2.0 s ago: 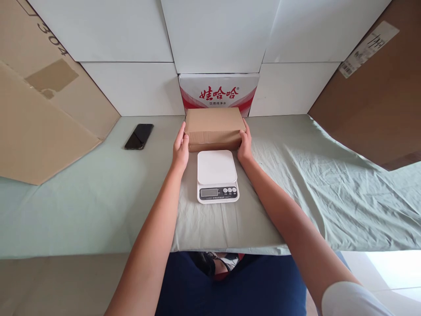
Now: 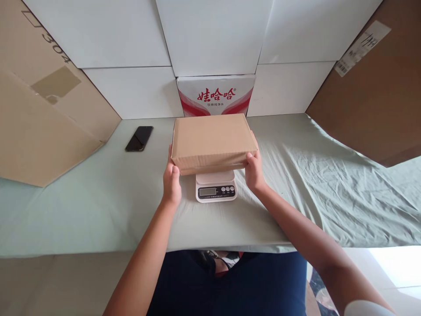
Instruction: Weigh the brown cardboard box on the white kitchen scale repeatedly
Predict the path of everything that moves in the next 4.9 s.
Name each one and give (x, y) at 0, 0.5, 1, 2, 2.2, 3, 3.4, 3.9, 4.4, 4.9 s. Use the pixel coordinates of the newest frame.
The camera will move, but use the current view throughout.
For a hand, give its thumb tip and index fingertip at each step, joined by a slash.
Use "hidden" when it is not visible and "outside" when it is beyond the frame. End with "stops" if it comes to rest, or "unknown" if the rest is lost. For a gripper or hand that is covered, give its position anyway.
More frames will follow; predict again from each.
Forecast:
brown cardboard box: (213, 144) (215, 151) (214, 151) (211, 128) (211, 129) (211, 130) (211, 125) (215, 147) (215, 152) (215, 152)
left hand: (174, 166)/(174, 146) (171, 174)/(183, 154) (161, 179)/(178, 157) (176, 134)/(188, 129) (177, 135)/(189, 130) (171, 135)/(186, 131) (176, 138)/(189, 130) (169, 182)/(186, 158) (169, 184)/(185, 160) (160, 180)/(180, 158)
right hand: (247, 153)/(245, 136) (247, 161)/(247, 143) (247, 166)/(248, 147) (235, 131)/(235, 118) (234, 133)/(234, 121) (236, 135)/(231, 126) (232, 134)/(232, 120) (244, 170)/(248, 145) (243, 170)/(247, 148) (251, 166)/(256, 144)

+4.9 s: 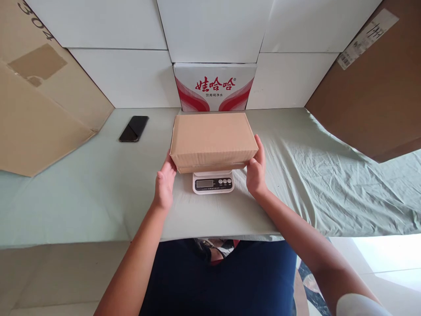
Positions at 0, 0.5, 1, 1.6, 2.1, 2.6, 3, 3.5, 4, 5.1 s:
brown cardboard box: (213, 143) (213, 143) (213, 143) (211, 120) (210, 121) (210, 121) (208, 113) (215, 141) (215, 144) (215, 144)
left hand: (155, 171)/(177, 149) (158, 171)/(182, 152) (161, 170)/(184, 152) (174, 126)/(187, 120) (162, 124)/(176, 118) (170, 126)/(183, 121) (174, 128)/(184, 122) (172, 174)/(185, 153) (167, 171)/(177, 148) (165, 174)/(177, 151)
right hand: (249, 159)/(255, 136) (244, 161)/(245, 142) (246, 157)/(250, 139) (236, 122)/(238, 108) (239, 121)/(241, 110) (231, 129)/(229, 121) (227, 128)/(232, 111) (240, 168)/(247, 146) (243, 164)/(250, 141) (248, 158)/(248, 139)

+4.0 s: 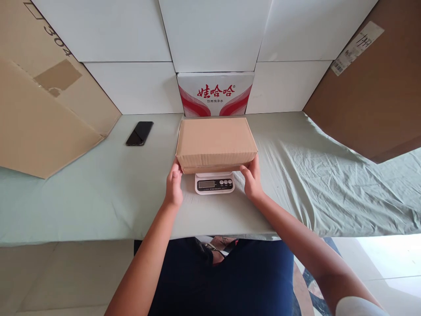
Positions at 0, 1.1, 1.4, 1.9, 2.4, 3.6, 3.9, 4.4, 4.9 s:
brown cardboard box: (216, 146) (215, 147) (217, 143) (212, 122) (213, 125) (216, 143) (217, 146) stops
left hand: (171, 171)/(180, 151) (169, 174)/(180, 153) (173, 169)/(185, 150) (178, 129)/(190, 127) (142, 131)/(160, 123) (171, 179)/(183, 157) (173, 177)/(183, 157) (170, 175)/(177, 153) (174, 176)/(182, 156)
right hand: (242, 164)/(248, 143) (247, 159)/(247, 141) (243, 160)/(244, 143) (232, 131)/(233, 118) (251, 129)/(260, 119) (241, 167)/(245, 146) (240, 167)/(245, 147) (248, 162)/(253, 144) (246, 162)/(246, 149)

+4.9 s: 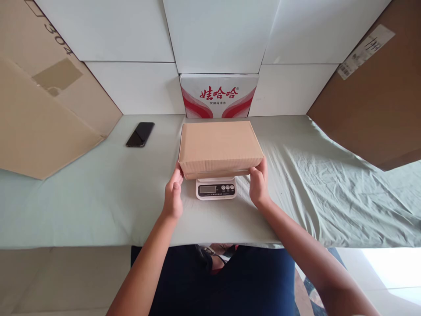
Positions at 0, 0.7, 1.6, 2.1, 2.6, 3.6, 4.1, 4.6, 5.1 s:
brown cardboard box: (220, 150) (217, 118) (213, 127) (214, 127) (220, 138) (219, 150) (216, 123) (210, 126) (212, 127)
left hand: (175, 182)/(183, 159) (170, 136)/(189, 128) (159, 131)/(171, 124) (178, 133)/(191, 129) (175, 172)/(187, 149) (169, 184)/(179, 158) (167, 158)/(177, 137) (178, 135)/(189, 129) (182, 137)/(188, 130)
right hand: (250, 168)/(250, 154) (239, 138)/(251, 119) (249, 128)/(253, 122) (230, 134)/(232, 124) (243, 166)/(249, 142) (250, 171)/(255, 148) (244, 151)/(248, 125) (231, 133)/(231, 120) unknown

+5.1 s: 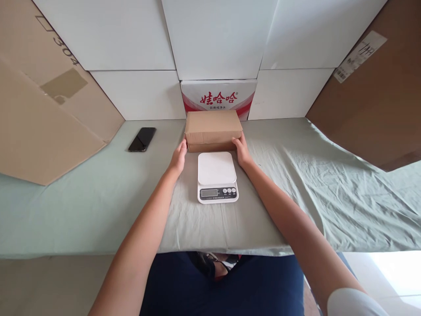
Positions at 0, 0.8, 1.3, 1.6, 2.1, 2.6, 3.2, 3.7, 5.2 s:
brown cardboard box: (213, 131) (220, 154) (219, 155) (219, 154) (218, 151) (212, 129) (213, 131) (212, 130) (220, 154)
left hand: (183, 142)/(189, 134) (179, 196)/(183, 168) (179, 189)/(185, 166) (180, 190)/(185, 165) (169, 175)/(184, 156) (182, 139)/(191, 135) (184, 139)/(192, 137) (186, 140)/(191, 133) (180, 186)/(184, 163)

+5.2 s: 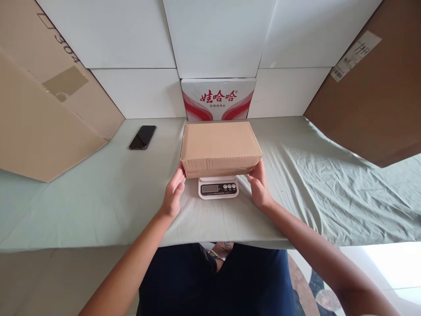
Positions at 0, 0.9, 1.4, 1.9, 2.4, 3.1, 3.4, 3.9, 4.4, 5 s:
brown cardboard box: (220, 150) (221, 146) (212, 126) (212, 130) (212, 129) (222, 143) (220, 148) stops
left hand: (182, 181)/(185, 159) (185, 177)/(185, 153) (185, 139)/(189, 130) (180, 140)/(180, 133) (183, 138)/(193, 132) (182, 176)/(194, 157) (179, 177)/(189, 158) (179, 177)/(186, 159) (177, 177)/(184, 158) (170, 170)/(173, 152)
right hand: (248, 175)/(248, 155) (247, 165)/(247, 147) (232, 136)/(234, 124) (236, 143)/(241, 125) (231, 146)/(230, 132) (245, 171)/(250, 151) (243, 170)/(245, 154) (243, 170)/(245, 153) (244, 169)/(248, 151) (262, 155)/(260, 147)

